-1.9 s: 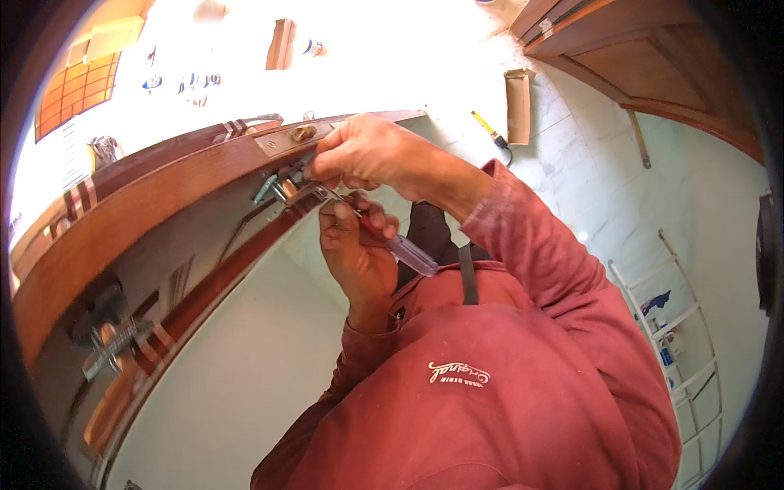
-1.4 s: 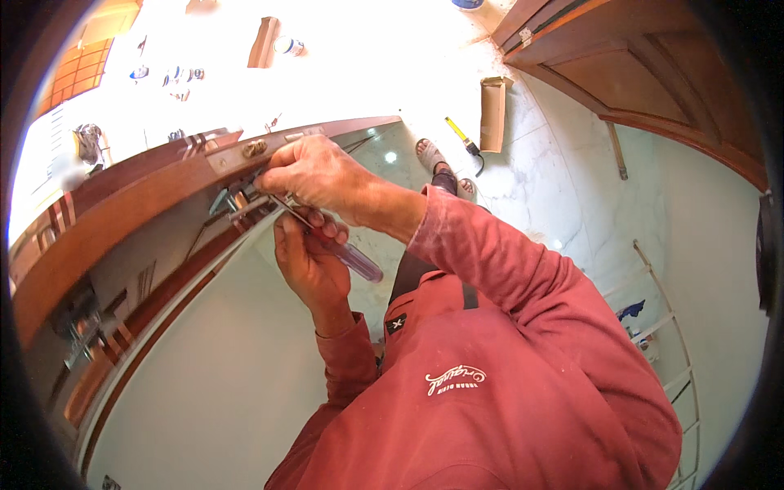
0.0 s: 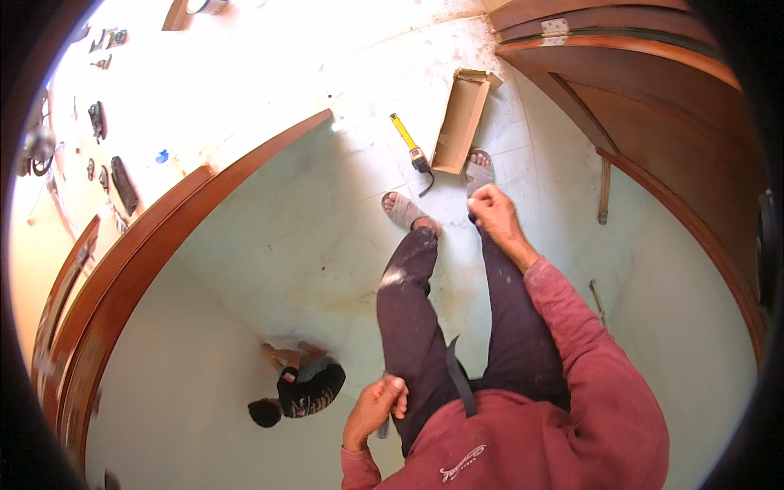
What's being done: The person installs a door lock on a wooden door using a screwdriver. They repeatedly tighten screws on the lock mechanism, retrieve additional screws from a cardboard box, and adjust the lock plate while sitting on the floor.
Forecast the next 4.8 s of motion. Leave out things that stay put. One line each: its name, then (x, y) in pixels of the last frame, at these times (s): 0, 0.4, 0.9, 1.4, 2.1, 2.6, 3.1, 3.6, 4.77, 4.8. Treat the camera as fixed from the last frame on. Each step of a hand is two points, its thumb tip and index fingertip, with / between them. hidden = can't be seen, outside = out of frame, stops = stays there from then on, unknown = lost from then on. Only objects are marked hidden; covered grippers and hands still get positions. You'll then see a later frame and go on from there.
screwdriver with translucent handle and red collar: (385, 416) (394, 223) (427, 141) (417, 120) (418, 123) (417, 123) (398, 102) (365, 176) outside outside
long open cardboard box: (462, 122) (462, 122) (462, 122) (445, 102) (437, 94) (436, 93) (428, 124) stops
small metal screw: hidden hidden (461, 94) (439, 94) (436, 103) (436, 103) (436, 103) hidden hidden hidden
metal screw: hidden hidden hidden (444, 125) hidden hidden (409, 79) hidden outside outside
left hand: (402, 380)/(407, 395) (408, 190)/(406, 202) (440, 126)/(433, 124) (433, 104)/(425, 101) (429, 105)/(424, 104) (429, 104)/(425, 104) (386, 85)/(367, 70) (322, 155)/(339, 148) outside (152, 489)/(150, 488)
right hand: (472, 202)/(475, 202) (479, 130)/(483, 131) (472, 94)/(476, 94) (455, 73)/(457, 68) (434, 102)/(435, 98) (432, 101)/(430, 97) (419, 76)/(415, 72) (369, 187)/(361, 178) outside outside

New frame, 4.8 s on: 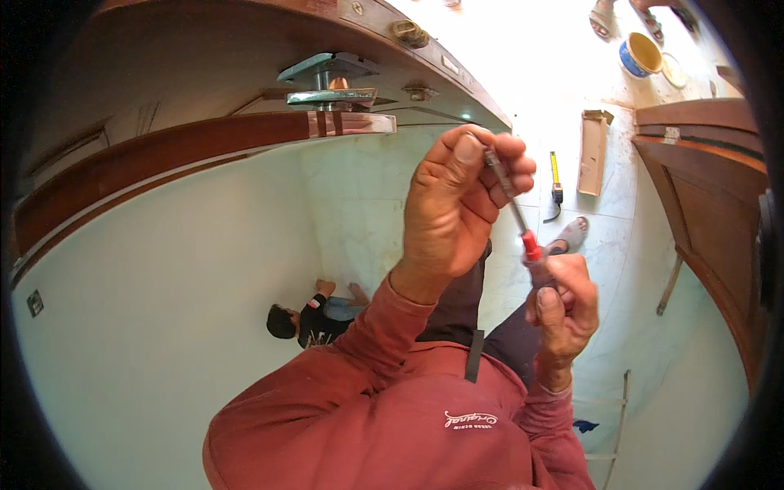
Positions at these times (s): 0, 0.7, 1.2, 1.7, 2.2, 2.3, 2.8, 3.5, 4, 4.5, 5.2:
screwdriver with translucent handle and red collar: (530, 245) (507, 245) (496, 243) (472, 220) (450, 216) (448, 214) (433, 205) (424, 161) (442, 152) (418, 160) (451, 147)
metal screw: (488, 152) (459, 148) (455, 144) (396, 111) (381, 90) (386, 88) (391, 91) (372, 61) (387, 60) (385, 72) (389, 54)
left hand: (457, 142)/(484, 131) (423, 141)/(456, 140) (421, 133)/(459, 131) (395, 125)/(391, 102) (395, 121)/(384, 96) (404, 119)/(395, 98) (404, 109)/(414, 92) (385, 125)/(439, 113) (405, 102)/(454, 93) (384, 100)/(432, 97) (413, 99)/(452, 88)
right hand: (541, 296)/(559, 259) (501, 293)/(533, 267) (528, 291)/(513, 259) (482, 281)/(499, 240) (452, 279)/(475, 238) (448, 277)/(472, 238) (429, 266)/(459, 226) (470, 214)/(440, 180) (504, 208)/(457, 189) (470, 218)/(424, 203) (480, 219)/(462, 210)

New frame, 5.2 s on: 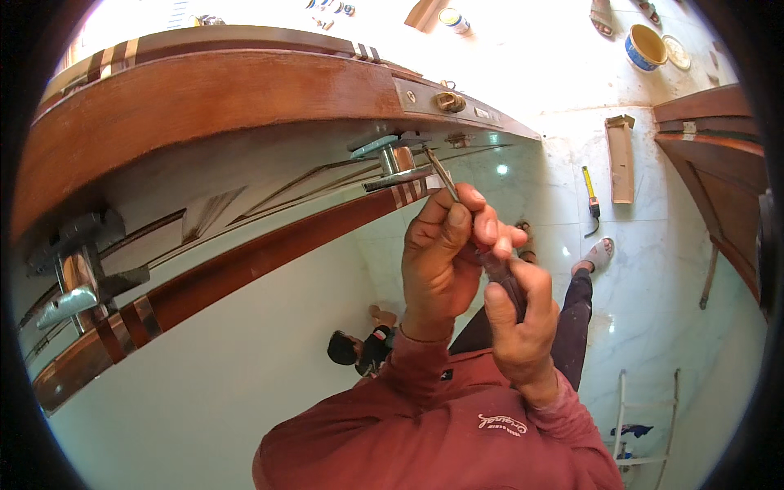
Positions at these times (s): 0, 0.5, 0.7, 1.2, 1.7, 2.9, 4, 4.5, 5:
screwdriver with translucent handle and red collar: (479, 235) (481, 239) (490, 241) (492, 231) (499, 234) (469, 225) (467, 225) (458, 226) (460, 227)
metal screw: (425, 147) (436, 141) (441, 141) (444, 135) (453, 133) (428, 139) (426, 140) (422, 143) (420, 148)
left hand: (448, 207)/(474, 195) (460, 203)/(494, 195) (461, 208)/(499, 205) (461, 194)/(495, 185) (465, 194)/(504, 188) (435, 194)/(470, 185) (438, 194)/(475, 198) (431, 193)/(468, 193) (426, 187)/(464, 187)
right hand: (503, 283)/(493, 273) (507, 295)/(505, 268) (524, 299)/(516, 269) (541, 266)/(508, 259) (507, 292)/(529, 262) (516, 270)/(483, 258) (511, 263)/(474, 273) (500, 267)/(480, 257) (502, 264)/(480, 249)

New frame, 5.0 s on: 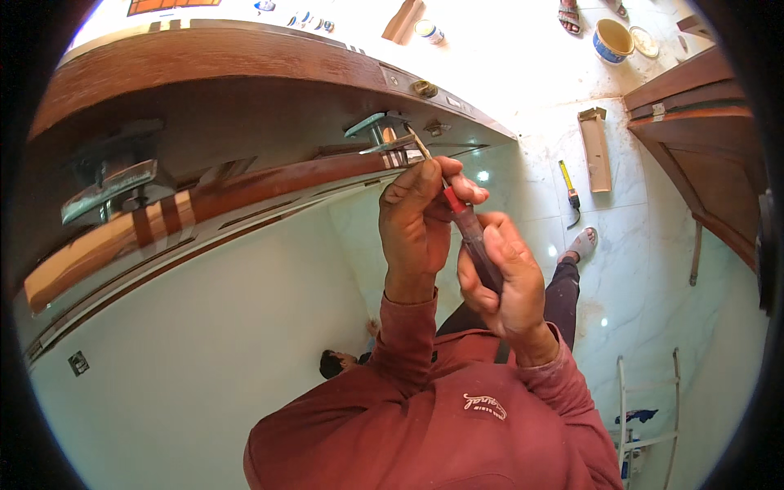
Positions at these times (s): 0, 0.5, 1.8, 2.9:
screwdriver with translucent handle and red collar: (452, 198) (449, 198) (443, 214) (444, 212)
left hand: (417, 164)/(453, 161) (418, 163)/(458, 162) (421, 189)/(444, 183) (415, 187)/(442, 183)
right hand: (496, 230)/(473, 220) (456, 241)/(469, 209) (447, 247)/(460, 222) (475, 238)/(458, 240)

